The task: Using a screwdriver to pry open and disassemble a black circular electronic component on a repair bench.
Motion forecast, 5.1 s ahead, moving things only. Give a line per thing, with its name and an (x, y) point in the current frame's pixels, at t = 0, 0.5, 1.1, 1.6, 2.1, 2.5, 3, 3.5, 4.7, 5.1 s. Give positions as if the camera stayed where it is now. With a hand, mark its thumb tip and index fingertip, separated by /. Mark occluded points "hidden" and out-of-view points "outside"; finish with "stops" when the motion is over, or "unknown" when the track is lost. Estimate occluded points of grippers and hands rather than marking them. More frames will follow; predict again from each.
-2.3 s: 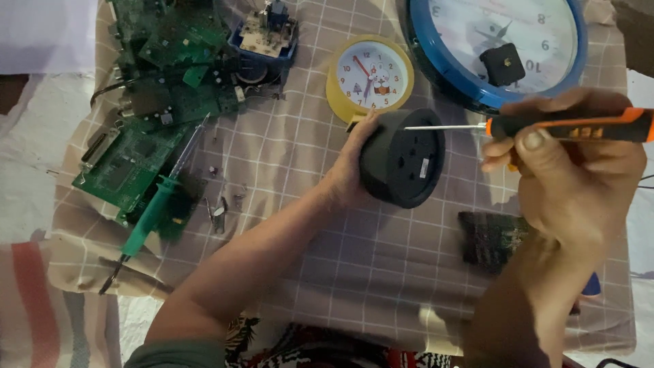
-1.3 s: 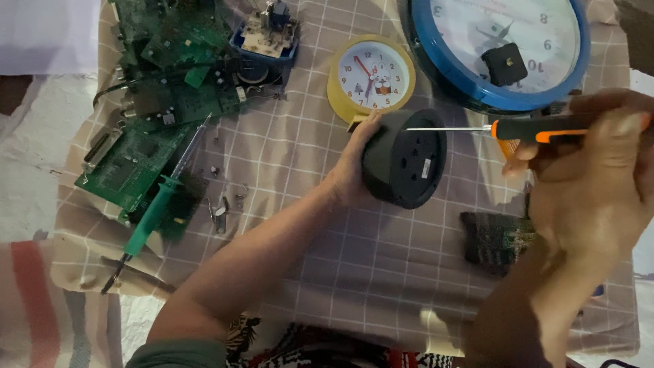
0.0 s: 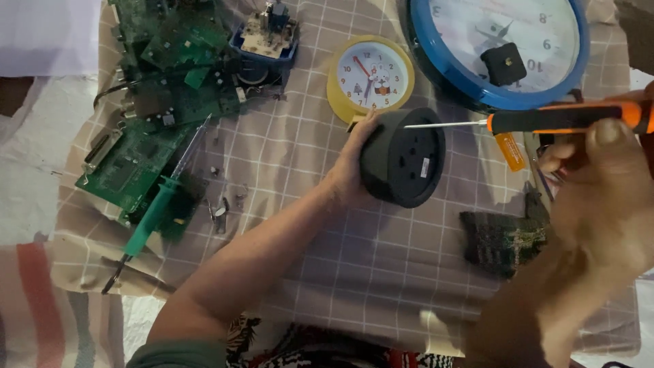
left hand: (374, 116)/(404, 123) (374, 114)/(406, 131) (373, 113)/(406, 132) (373, 115)/(402, 126) (371, 114)/(403, 130) (373, 113)/(409, 131) (366, 116)/(400, 118) (368, 115)/(405, 129) (358, 114)/(398, 119) (360, 111)/(403, 117)
right hand: (603, 122)/(622, 98) (611, 122)/(617, 102) (613, 116)/(630, 93) (612, 118)/(641, 94) (617, 117)/(611, 90) (614, 118)/(624, 86) (604, 139)/(614, 101) (621, 130)/(629, 106) (607, 136)/(630, 95) (594, 127)/(621, 95)

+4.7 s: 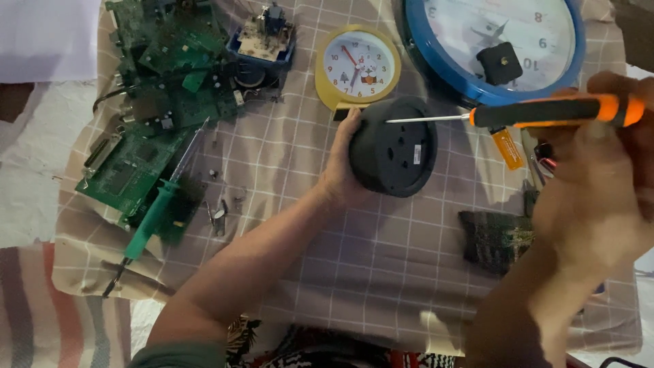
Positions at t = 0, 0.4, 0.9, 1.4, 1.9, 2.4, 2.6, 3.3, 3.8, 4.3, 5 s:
orange and black screwdriver: (516, 113) (515, 110) (512, 101) (516, 107) (519, 109) (520, 126) (522, 126) (526, 117) (536, 117) (528, 118) (521, 123)
left hand: (354, 113)/(395, 118) (357, 110)/(400, 116) (355, 110)/(398, 119) (358, 111)/(397, 118) (359, 111)/(401, 121) (362, 115)/(401, 117) (364, 114)/(397, 114) (362, 112)/(399, 117) (363, 115)/(387, 114) (380, 145)/(379, 123) (365, 119)/(393, 121)
right hand: (599, 130)/(621, 89) (587, 122)/(613, 89) (591, 114)/(610, 97) (592, 117)/(616, 84) (583, 114)/(629, 75) (573, 117)/(601, 94) (568, 107)/(610, 86) (573, 106)/(589, 86) (600, 108)/(611, 90) (579, 110)/(615, 75) (585, 104)/(613, 80)

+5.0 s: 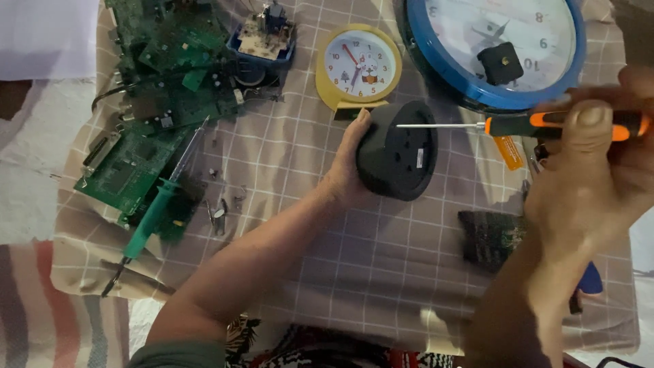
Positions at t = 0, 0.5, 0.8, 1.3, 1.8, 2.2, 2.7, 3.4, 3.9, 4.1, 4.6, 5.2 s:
orange and black screwdriver: (524, 126) (527, 113) (527, 114) (527, 121) (529, 122) (528, 119) (530, 115) (528, 113) (534, 117) (537, 118) (541, 114) (546, 120)
left hand: (367, 120)/(394, 122) (364, 113)/(396, 113) (366, 116)/(398, 113) (370, 118)/(395, 117) (367, 112)/(398, 112) (370, 114)/(396, 120) (393, 170)/(378, 119) (366, 112)/(399, 122) (371, 115)/(399, 126) (376, 116)/(409, 127) (375, 121)/(402, 131) (393, 169)/(386, 131)
right hand: (589, 107)/(618, 84) (572, 112)/(630, 79) (577, 100)/(613, 76) (571, 103)/(618, 76) (568, 100)/(616, 80) (579, 98)/(599, 89) (580, 103)/(610, 71) (569, 98)/(576, 91) (575, 105)/(584, 88) (583, 100)/(580, 94) (584, 94)/(588, 95) (592, 94)/(586, 101)

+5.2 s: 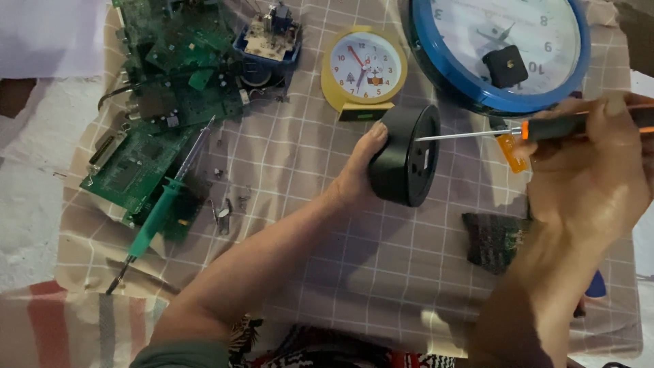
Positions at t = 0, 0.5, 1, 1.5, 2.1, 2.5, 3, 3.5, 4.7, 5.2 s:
orange and black screwdriver: (553, 128) (619, 138) (559, 136) (545, 137) (540, 140) (539, 128) (538, 134) (534, 123) (533, 122) (530, 115)
left hand: (397, 174)/(390, 136) (379, 148)/(389, 121) (397, 172)/(387, 129) (395, 171)/(383, 124) (376, 121)/(404, 126) (375, 119)/(405, 117) (396, 177)/(387, 129) (376, 122)/(395, 126) (373, 118)/(407, 118) (370, 118)/(402, 115)
right hand: (599, 103)/(593, 110) (653, 141)/(635, 124) (616, 116)/(614, 113) (589, 123)/(596, 111) (557, 137)/(586, 117) (545, 132)/(600, 97) (595, 126)/(579, 110) (594, 121)/(622, 84) (595, 118)/(617, 97) (597, 121)/(641, 83)

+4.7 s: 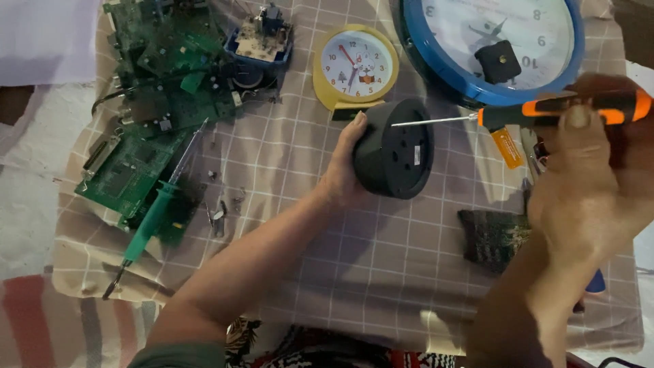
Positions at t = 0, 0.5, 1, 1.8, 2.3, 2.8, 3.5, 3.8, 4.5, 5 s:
black round plastic device: (393, 148) (392, 147) (392, 147) (392, 147) (393, 149) (393, 150) (398, 156) (398, 158) (415, 182) (416, 168)
orange and black screwdriver: (521, 114) (518, 108) (516, 109) (518, 119) (521, 126) (524, 120) (546, 128) (548, 130) (565, 133) (594, 133)
left hand: (363, 116)/(398, 115) (360, 115)/(393, 111) (358, 116)/(394, 115) (361, 116)/(392, 113) (362, 115)/(393, 112) (363, 118)/(394, 117) (378, 133)/(406, 134) (378, 135)/(404, 117) (384, 143)/(413, 175) (388, 163)/(422, 141)
right hand: (582, 109)/(603, 87) (585, 112)/(627, 73) (589, 114)/(636, 72) (560, 106)/(608, 77) (568, 108)/(609, 92) (557, 100)/(564, 94) (603, 100)/(606, 98) (605, 102)/(597, 103) (627, 105)/(613, 110) outside/(623, 116)

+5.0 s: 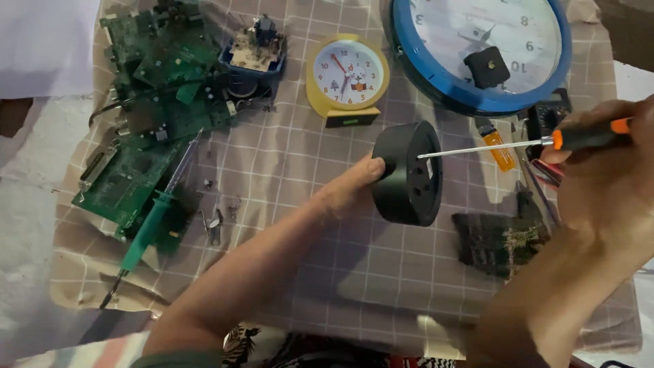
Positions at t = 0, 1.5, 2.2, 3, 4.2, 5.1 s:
black round plastic device: (408, 174) (401, 160) (388, 172) (394, 168) stops
orange and black screwdriver: (578, 137) (543, 124) (504, 151) (557, 147) (518, 139) (521, 123)
left hand: (378, 169)/(413, 147) (378, 165)/(398, 126) (342, 124)/(401, 138) (356, 133)/(398, 122) (360, 133)/(400, 121) (361, 134)/(392, 119)
right hand: (641, 116)/(605, 119) (586, 86)/(569, 116) (530, 124)/(538, 109) (631, 123)/(607, 127) (525, 128)/(556, 106) (569, 122)/(604, 94)

